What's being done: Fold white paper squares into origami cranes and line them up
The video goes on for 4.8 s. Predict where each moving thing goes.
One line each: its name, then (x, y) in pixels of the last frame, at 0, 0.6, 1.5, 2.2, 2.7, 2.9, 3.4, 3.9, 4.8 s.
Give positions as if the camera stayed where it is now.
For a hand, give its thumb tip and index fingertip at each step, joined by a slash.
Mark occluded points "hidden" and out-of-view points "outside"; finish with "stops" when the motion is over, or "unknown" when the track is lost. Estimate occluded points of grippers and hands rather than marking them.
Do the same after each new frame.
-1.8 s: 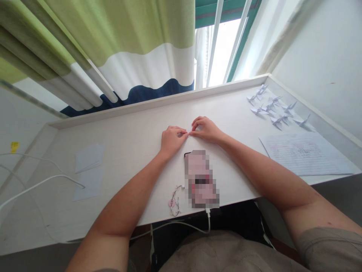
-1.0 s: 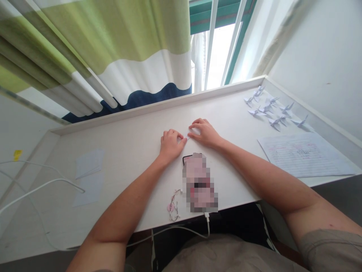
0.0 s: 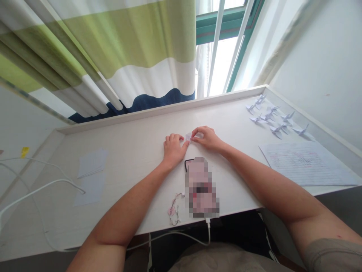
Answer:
small folded white paper: (188, 138) (190, 133) (192, 131) (190, 131) (192, 133) (192, 134) (190, 135) (191, 138) (193, 135)
left hand: (187, 141)/(184, 141) (193, 136)/(193, 142) (195, 136)/(196, 142) (193, 134)/(193, 139) (192, 135)/(189, 140) (193, 136)/(188, 138) (191, 133)/(188, 137) (194, 135)/(189, 138) (195, 137)/(189, 136)
right hand: (190, 139)/(192, 139) (189, 134)/(193, 132) (189, 134)/(196, 139) (190, 131)/(190, 139) (191, 135)/(194, 141) (190, 136)/(194, 141) (188, 135)/(195, 141) (188, 138)/(191, 142) (190, 133)/(194, 140)

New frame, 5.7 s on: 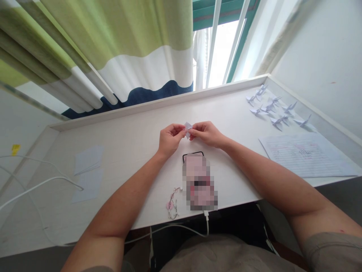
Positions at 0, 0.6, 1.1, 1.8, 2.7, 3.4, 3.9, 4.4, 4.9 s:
right hand: (186, 131)/(189, 137) (188, 126)/(191, 124) (191, 124)/(193, 122) (192, 126)/(194, 125) (192, 122)/(191, 123) (190, 126)/(189, 124) (188, 127)/(191, 124) stops

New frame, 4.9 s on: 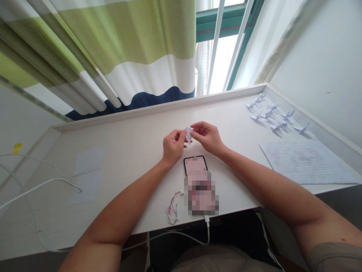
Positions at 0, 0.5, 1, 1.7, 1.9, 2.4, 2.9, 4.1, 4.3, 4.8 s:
small folded white paper: (188, 134) (189, 134) (189, 131) (196, 133) (191, 131) (191, 127) (189, 130) (192, 131) stops
left hand: (188, 128)/(187, 134) (188, 128)/(187, 135) (193, 130)/(189, 135) (202, 138)/(198, 143) (194, 134)/(191, 141) (194, 137)/(190, 133) (193, 132)/(184, 128) (190, 133)/(191, 129) (190, 133)/(189, 133) (194, 139)/(193, 140)
right hand: (188, 132)/(190, 129) (188, 129)/(191, 134) (189, 127)/(192, 133) (190, 129)/(193, 136) (195, 123)/(197, 125) (191, 129)/(195, 133) (190, 130)/(192, 136) (194, 128)/(194, 133) stops

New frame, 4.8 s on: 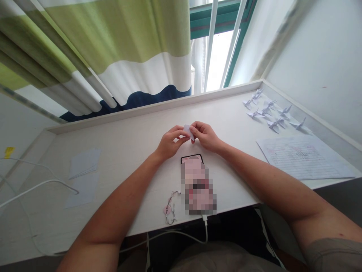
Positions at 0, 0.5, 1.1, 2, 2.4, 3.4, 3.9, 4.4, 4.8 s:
small folded white paper: (188, 131) (181, 127) (180, 132) (183, 137) (184, 138) (184, 138) (184, 138) (179, 131) (180, 126)
left hand: (190, 138)/(190, 138) (185, 131)/(184, 133) (185, 134)/(184, 135) (183, 137)/(183, 138) (182, 137)/(183, 138) (182, 137)/(182, 137) (181, 138)/(183, 137) (181, 131)/(178, 122) (185, 129)/(184, 130)
right hand: (189, 127)/(191, 133) (185, 131)/(188, 130) (187, 136)/(187, 138) (186, 137)/(187, 139) (186, 138)/(187, 140) (188, 138)/(188, 140) (188, 138)/(188, 141) (180, 132)/(184, 139) (182, 126)/(183, 135)

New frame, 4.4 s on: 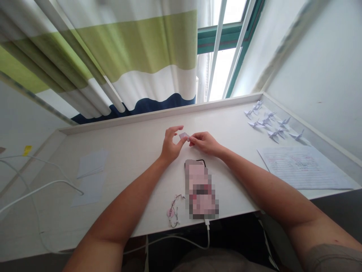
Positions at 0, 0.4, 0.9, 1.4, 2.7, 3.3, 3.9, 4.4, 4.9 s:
small folded white paper: (184, 137) (185, 132) (186, 133) (186, 133) (190, 143) (191, 141) (191, 143) (193, 138) (191, 139)
left hand: (186, 137)/(184, 129) (190, 135)/(189, 136) (189, 135)/(189, 133) (188, 133)/(188, 133) (193, 138)/(195, 138) (193, 138)/(192, 137) (193, 139)/(191, 139) (193, 137)/(188, 138) (192, 135)/(187, 139)
right hand: (186, 138)/(188, 145) (188, 132)/(188, 141) (187, 135)/(191, 145) (184, 138)/(191, 143) (190, 137)/(192, 139) (191, 137)/(193, 139) (187, 135)/(191, 140) (188, 135)/(193, 133) (188, 135)/(193, 138)

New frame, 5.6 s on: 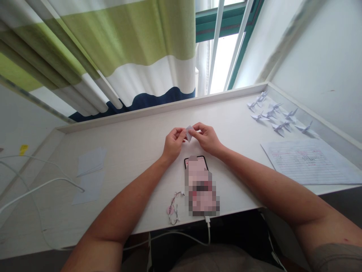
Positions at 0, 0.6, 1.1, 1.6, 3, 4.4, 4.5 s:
left hand: (189, 130)/(187, 133) (194, 134)/(192, 142) (198, 138)/(197, 141) (199, 139)/(196, 143) (201, 140)/(198, 142) (193, 132)/(193, 138) (191, 131)/(192, 138)

